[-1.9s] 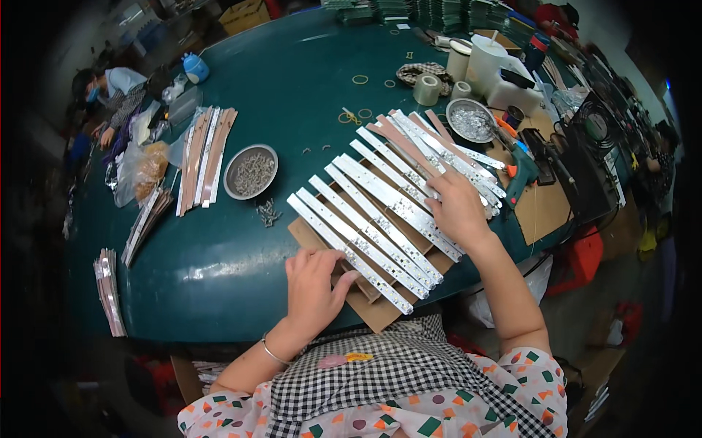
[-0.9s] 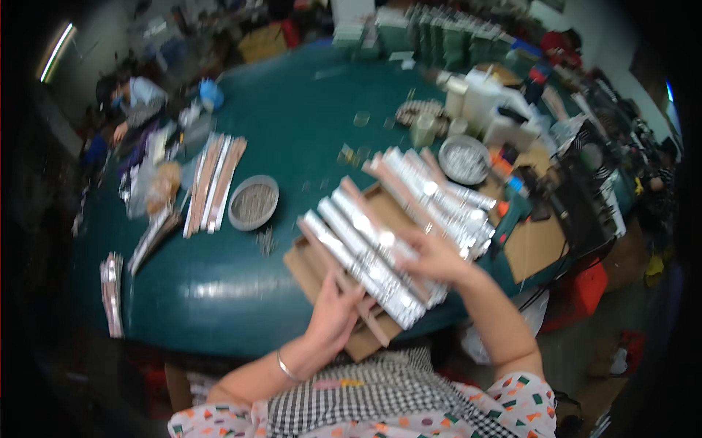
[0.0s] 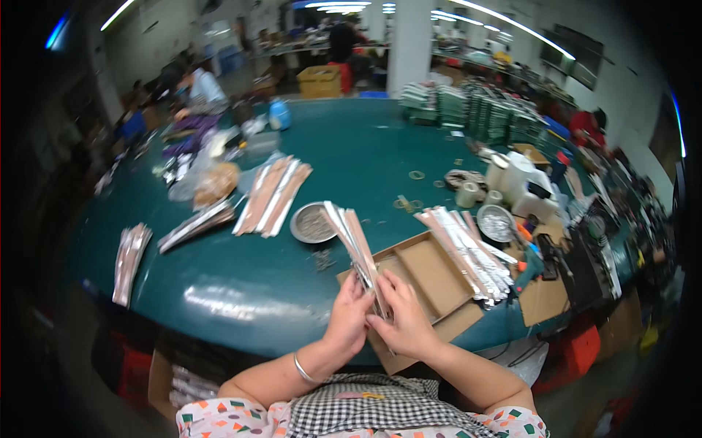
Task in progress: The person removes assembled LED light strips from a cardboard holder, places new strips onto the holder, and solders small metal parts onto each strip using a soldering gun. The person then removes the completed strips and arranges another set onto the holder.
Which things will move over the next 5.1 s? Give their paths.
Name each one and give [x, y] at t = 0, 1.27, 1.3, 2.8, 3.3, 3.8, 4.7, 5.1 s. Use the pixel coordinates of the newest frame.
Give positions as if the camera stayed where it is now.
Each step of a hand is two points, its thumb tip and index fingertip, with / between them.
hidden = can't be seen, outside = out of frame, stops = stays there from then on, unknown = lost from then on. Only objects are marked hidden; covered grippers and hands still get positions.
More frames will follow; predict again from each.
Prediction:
bundle of white and copper LED strips: [358, 258] [204, 247] [201, 246] [221, 241] stops
left hand: [373, 288]/[367, 265] [218, 250]/[198, 238] [213, 251]/[194, 239] [382, 344]/[385, 333] [389, 347]/[391, 336] stops
right hand: [369, 319]/[381, 278] [281, 334]/[271, 318] [293, 339]/[283, 322] [473, 277]/[476, 260] [479, 267]/[486, 254] [489, 260]/[489, 258] [483, 263]/[487, 253] [494, 258]/[495, 251]

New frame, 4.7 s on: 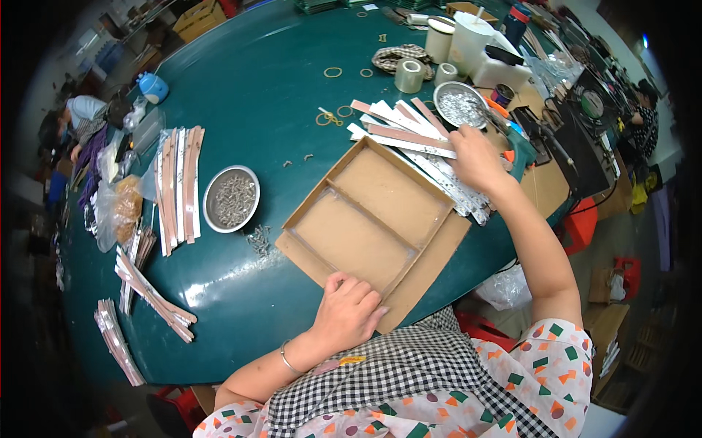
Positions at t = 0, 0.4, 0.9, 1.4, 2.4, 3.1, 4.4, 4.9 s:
white LED strip: hidden hidden hidden hidden [372, 206] [387, 225] [386, 205] [384, 197]
left hand: [383, 309]/[375, 305] [383, 310]/[378, 302] [377, 302]/[370, 283] [351, 274]/[350, 260] [362, 240]/[381, 225] [338, 212]/[360, 203] [363, 207]/[381, 204] [373, 209]/[387, 205]
right hand: [453, 159]/[454, 145] [466, 150]/[464, 142] [392, 249]/[383, 224] [386, 231]/[384, 210] [421, 193]/[422, 182] [408, 296]/[420, 280] [446, 228]/[444, 215] [457, 237]/[449, 238]

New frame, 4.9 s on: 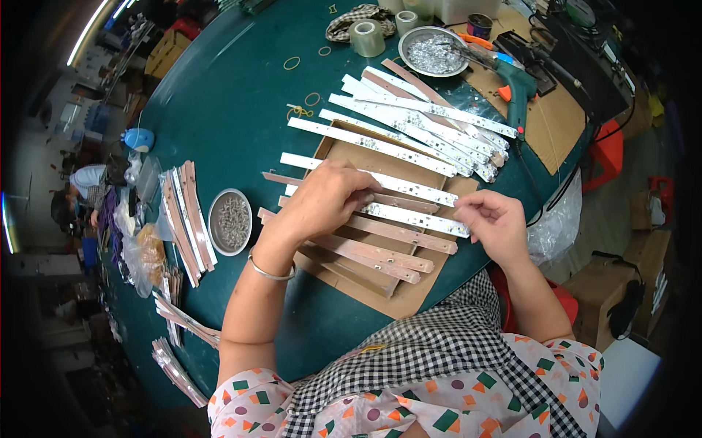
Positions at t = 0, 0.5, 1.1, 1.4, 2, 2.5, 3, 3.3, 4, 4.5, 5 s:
white LED strip: [351, 193] [365, 185] [371, 187] stops
white LED strip: [378, 209] [374, 208] [362, 206] stops
white LED strip: [370, 224] [370, 224] [368, 224] [362, 219] [364, 224] [355, 218] stops
white LED strip: [349, 243] [349, 243] [349, 243] [346, 242] [337, 238] [325, 231] [339, 231] [355, 227] [345, 234] [343, 234] [344, 243]
white LED strip: [340, 249] [340, 249] [340, 249] [340, 250] [351, 256] [333, 249] [343, 249] [335, 241] [337, 255] [337, 255] [332, 269]
left hand: [363, 196]/[377, 187] [386, 193]/[404, 179] [341, 227]/[345, 218] [343, 251]/[343, 233] [345, 268]/[345, 259] [332, 265]/[344, 258] [340, 262]/[350, 251] [331, 247]/[326, 234] [275, 215]/[272, 198] [277, 242]/[270, 236] [319, 259]/[309, 238]
right hand: [463, 204]/[456, 206] [454, 214]/[460, 205] [456, 230]/[458, 223] [450, 247]/[444, 240] [452, 241]/[445, 238] [407, 263]/[405, 259] [422, 256]/[419, 254] [440, 250]/[433, 245] [415, 239]/[404, 236] [397, 227]/[401, 229] [396, 229]/[401, 229]

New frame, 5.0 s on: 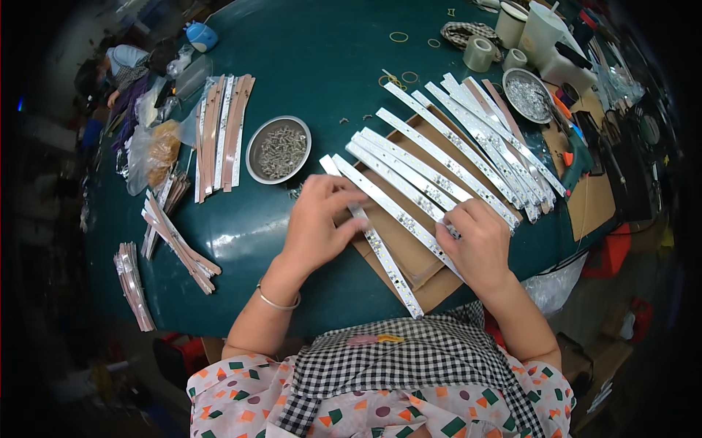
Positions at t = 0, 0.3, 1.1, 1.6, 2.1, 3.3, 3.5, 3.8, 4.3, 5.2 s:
green soldering gun: [578, 153] [578, 153] [578, 153] [578, 153] [580, 152] [469, 231] [464, 232] [463, 230] [469, 229] [482, 244]
white LED strip: [373, 238] [376, 236] [384, 228] stops
small metal component: hidden hidden hidden hidden hidden [422, 266] [420, 267] [423, 268] [386, 246] [382, 218]
left hand: [360, 223]/[362, 198] [379, 244]/[387, 222] [383, 221]/[381, 212] [306, 208]/[302, 203] [316, 182]/[312, 184] [413, 274]/[412, 269] [413, 276]/[412, 273] [416, 276]/[413, 265] [378, 241]/[374, 239] [370, 222]/[368, 218]
right hand: [446, 225]/[453, 226] [444, 229]/[452, 226] [440, 289]/[443, 278] [568, 169]/[574, 170] [568, 170]/[585, 180] [430, 268]/[442, 225] [426, 272]/[438, 231] [429, 267]/[434, 256] [434, 267]/[444, 238] [474, 299]/[487, 255]

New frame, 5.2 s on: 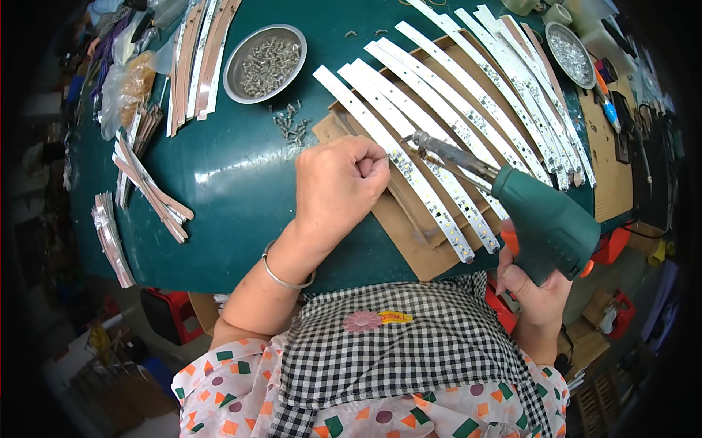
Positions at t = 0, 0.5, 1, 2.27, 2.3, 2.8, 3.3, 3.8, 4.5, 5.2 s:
green soldering gun: [541, 219] [527, 218] [528, 223] [568, 194] [580, 190] [629, 136] [651, 197] [604, 201] [501, 188] [519, 193]
small metal component: hidden hidden hidden hidden hidden hidden [312, 140] [315, 149] [425, 234] [425, 238]
left hand: [376, 160]/[374, 154] [379, 160]/[377, 154] [384, 165]/[379, 159] [313, 138]/[307, 120] [314, 138]/[308, 120] [299, 145]/[289, 135] [301, 143]/[294, 132] [306, 151]/[307, 141] [408, 240]/[415, 224] [406, 249]/[405, 234]
right hand: [498, 275]/[518, 223] [487, 272]/[503, 229] [488, 274]/[503, 240] [533, 254]/[538, 198] [542, 252]/[545, 196] [601, 130]/[604, 129] [609, 237]/[620, 188] [557, 251]/[571, 187] [439, 238]/[456, 172] [433, 238]/[446, 223]

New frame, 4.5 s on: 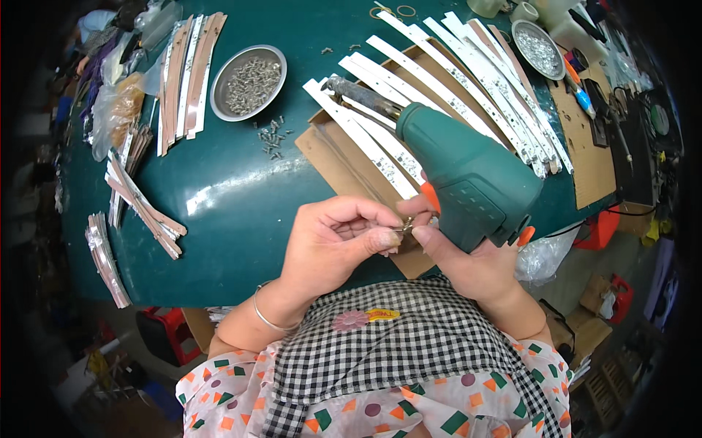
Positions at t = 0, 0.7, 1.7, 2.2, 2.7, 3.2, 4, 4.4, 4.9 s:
green soldering gun: [469, 177] [490, 179] [511, 200] [523, 196] [537, 201] [493, 198] [480, 196] [487, 197] [487, 189]
small metal component: hidden hidden hidden [357, 280] [364, 289] [383, 256] [416, 251] [417, 243] [395, 219]
left hand: [389, 236]/[394, 221] [389, 246]/[386, 232] [264, 165]/[256, 147] [283, 154]/[276, 151] [362, 297]/[370, 280] [384, 250]/[379, 202] [413, 261]/[398, 236] [408, 253]/[407, 237] [382, 213]/[380, 210]
right hand: [418, 231]/[428, 169] [413, 233]/[424, 217] [427, 241]/[450, 182] [441, 237]/[467, 175] [461, 239]/[492, 182] [431, 242]/[436, 211] [424, 248]/[431, 197] [419, 240]/[425, 223] [426, 234]/[433, 207]

